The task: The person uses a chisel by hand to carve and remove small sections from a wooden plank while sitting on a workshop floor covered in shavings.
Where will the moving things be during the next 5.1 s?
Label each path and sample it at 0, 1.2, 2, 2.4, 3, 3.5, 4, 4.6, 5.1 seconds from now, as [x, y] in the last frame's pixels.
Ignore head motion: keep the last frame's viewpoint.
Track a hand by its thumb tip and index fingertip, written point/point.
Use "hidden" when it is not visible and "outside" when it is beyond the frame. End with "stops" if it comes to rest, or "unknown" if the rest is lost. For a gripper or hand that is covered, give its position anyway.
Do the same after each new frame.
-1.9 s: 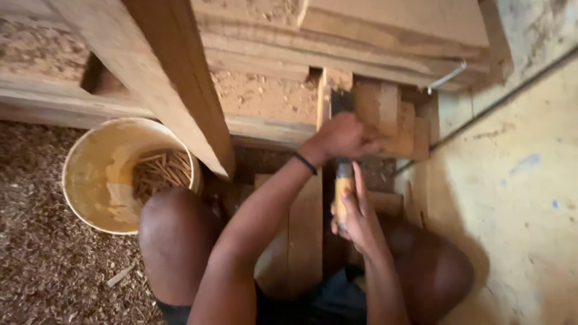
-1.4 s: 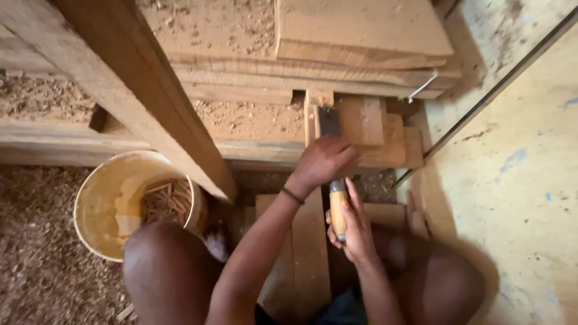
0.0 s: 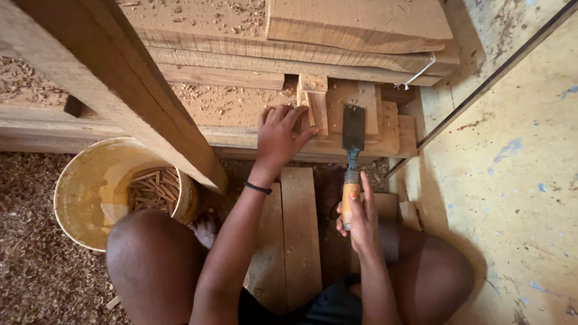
wide chisel with wooden handle: [352, 165] [358, 188] [348, 197] [346, 197] [336, 191] [333, 177] [327, 162] [357, 184] [358, 197]
left hand: [316, 130]/[303, 108] [340, 135]/[316, 93] [383, 193]/[363, 185] [379, 190]/[356, 181] [368, 185]/[347, 176] [365, 174]/[348, 161] [363, 158]/[361, 140] [395, 178]/[374, 173] [395, 187]/[373, 184]
right hand: [353, 193]/[363, 174] [364, 217]/[371, 194] [364, 234]/[362, 205] [359, 232]/[361, 203] [342, 226]/[350, 195] [337, 211]/[347, 181] [332, 193]/[340, 167] [372, 221]/[374, 190] [372, 232]/[371, 203]

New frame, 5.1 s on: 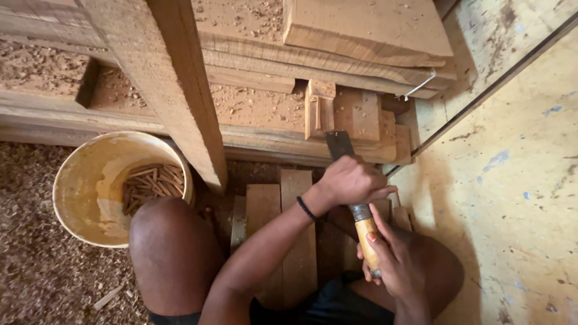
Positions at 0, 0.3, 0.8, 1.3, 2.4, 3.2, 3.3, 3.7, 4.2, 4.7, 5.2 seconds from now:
wide chisel with wooden handle: [358, 201] [356, 198] [353, 198] [348, 196] [340, 190] [339, 168] [338, 167] [340, 162] [358, 169] [366, 170] [359, 192]
left hand: [394, 192]/[373, 189] [392, 186]/[370, 185] [388, 184]/[367, 181] [381, 182]/[361, 182] [373, 177]/[349, 174] [371, 153]/[366, 147] [368, 154]/[369, 145] [363, 150]/[362, 140] [319, 131]/[312, 110] [320, 134]/[315, 114] [367, 168]/[365, 130]
right hand: [371, 235]/[369, 207] [372, 230]/[369, 203] [370, 229]/[366, 202] [357, 231]/[360, 199] [343, 223]/[352, 194] [341, 198]/[350, 170] [339, 198]/[349, 169] [351, 188]/[353, 165] [366, 198]/[371, 176] [370, 200]/[379, 178] [367, 225]/[371, 198]

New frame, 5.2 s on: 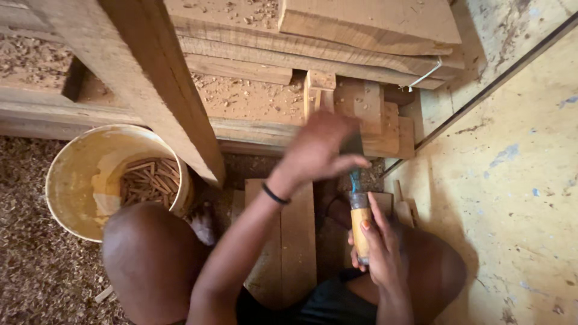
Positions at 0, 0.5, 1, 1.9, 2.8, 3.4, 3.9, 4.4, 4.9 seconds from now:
wide chisel with wooden handle: [358, 189] [348, 197] [339, 194] [335, 180] [332, 160] [362, 173] [354, 178] [363, 187] [351, 195]
left hand: [365, 164]/[364, 125] [384, 193]/[366, 177] [371, 171]/[358, 169] [366, 161]/[350, 158] [361, 140]/[363, 132] [325, 132]/[317, 105] [322, 129]/[312, 110] [357, 149]/[342, 120] [393, 190]/[373, 174]
right hand: [365, 222]/[370, 195] [358, 232]/[360, 202] [346, 227]/[350, 196] [336, 211]/[347, 182] [336, 190]/[345, 164] [365, 201]/[373, 181] [349, 213]/[365, 188] [366, 220]/[374, 195] [364, 233]/[362, 203]

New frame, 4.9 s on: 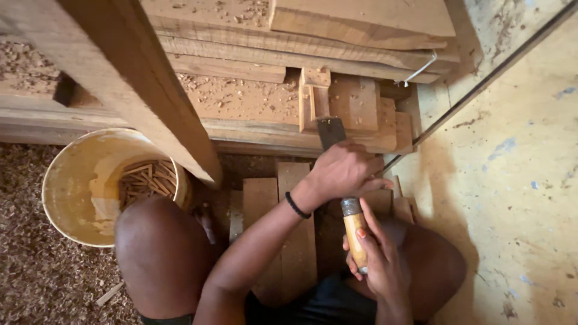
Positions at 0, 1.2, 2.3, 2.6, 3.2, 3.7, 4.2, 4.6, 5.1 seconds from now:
wide chisel with wooden handle: [349, 193] [335, 183] [341, 172] [347, 188] [340, 182] [338, 177] [333, 162] [327, 158] [360, 156]
left hand: [390, 187]/[370, 172] [367, 162]/[360, 156] [383, 170]/[364, 158] [386, 178]/[367, 171] [371, 159]/[361, 155] [366, 153]/[361, 147] [362, 139]/[360, 136] [358, 137]/[357, 132] [319, 120]/[294, 94]
right hand: [363, 231]/[361, 201] [342, 218]/[348, 189] [350, 210]/[353, 184] [359, 226]/[358, 197] [350, 218]/[353, 188] [344, 212]/[350, 182] [339, 194]/[346, 167] [335, 189]/[341, 165] [360, 195]/[372, 170]

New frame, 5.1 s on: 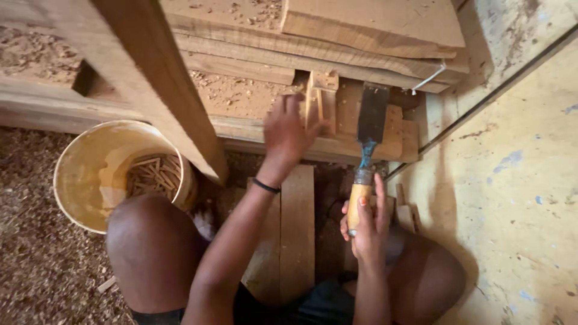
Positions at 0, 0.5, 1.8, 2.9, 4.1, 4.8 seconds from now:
wide chisel with wooden handle: [365, 162] [355, 172] [350, 168] [356, 179] stops
thin tapered wooden peg: [320, 106] [317, 106] [143, 162] hidden hidden hidden
left hand: [326, 124]/[303, 97] [308, 113]/[302, 111] [135, 177]/[129, 171] [178, 170]/[175, 157] [141, 159]/[134, 167] [161, 179]/[152, 174]
right hand: [362, 200]/[376, 177] [352, 202]/[365, 184] [338, 197]/[342, 194] [341, 204]/[345, 206] stops

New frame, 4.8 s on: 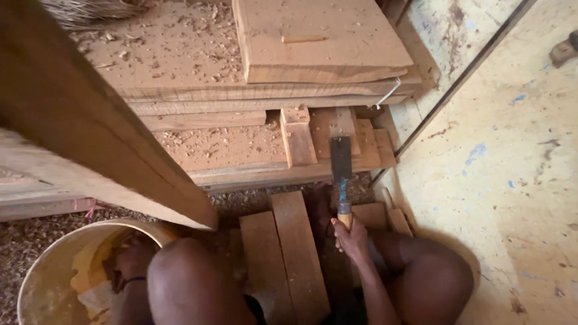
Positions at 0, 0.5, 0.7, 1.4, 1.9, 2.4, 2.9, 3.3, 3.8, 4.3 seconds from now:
wide chisel with wooden handle: [343, 190] [339, 190] [337, 189] [335, 186] [329, 188] [331, 187] [331, 189] stops
short square wooden peg: hidden hidden hidden [241, 245] [236, 179] [232, 134] [229, 135] [230, 136] [284, 142] [290, 142]
pale square wooden peg: hidden hidden hidden [242, 252] [239, 118] [240, 128] stops
left hand: [148, 240]/[137, 237] [144, 232]/[135, 232] [125, 223]/[117, 222] [249, 256]/[223, 253] [248, 126]/[230, 114] [210, 126]/[187, 106] [231, 143]/[220, 138] [228, 142]/[221, 140] [277, 138]/[277, 135] [276, 130]/[289, 129]
right hand: [333, 221]/[338, 222] [330, 218]/[335, 219] [328, 218]/[334, 220] [326, 216]/[332, 220] [322, 217]/[328, 219] [323, 217]/[330, 219] [323, 219]/[330, 220] [324, 219]/[331, 223] [322, 222]/[330, 224] [325, 225]/[332, 227]

